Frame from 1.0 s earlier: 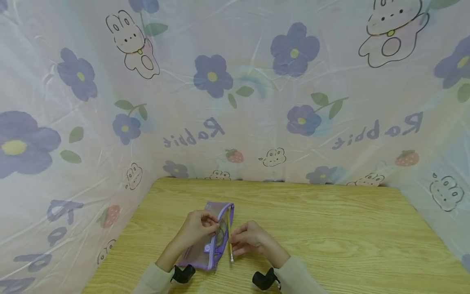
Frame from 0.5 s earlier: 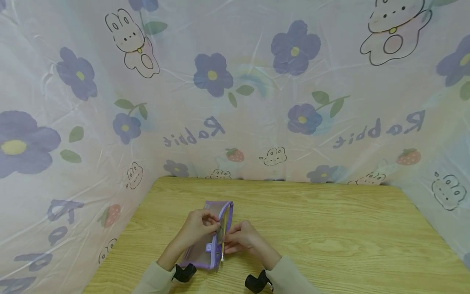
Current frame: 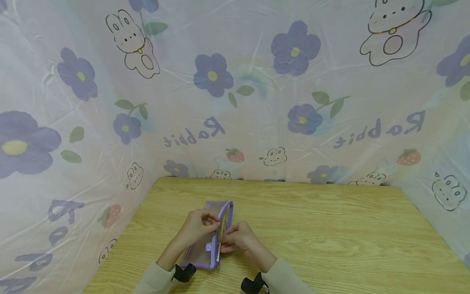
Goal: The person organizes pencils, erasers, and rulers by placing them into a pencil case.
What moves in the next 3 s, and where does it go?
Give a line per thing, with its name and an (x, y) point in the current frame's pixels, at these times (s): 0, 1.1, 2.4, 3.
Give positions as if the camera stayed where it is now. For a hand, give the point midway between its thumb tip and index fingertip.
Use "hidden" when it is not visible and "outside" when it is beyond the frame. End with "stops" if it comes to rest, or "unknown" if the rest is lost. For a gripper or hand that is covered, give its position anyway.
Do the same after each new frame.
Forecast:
right hand: (221, 241) (219, 240) (222, 237) (232, 232)

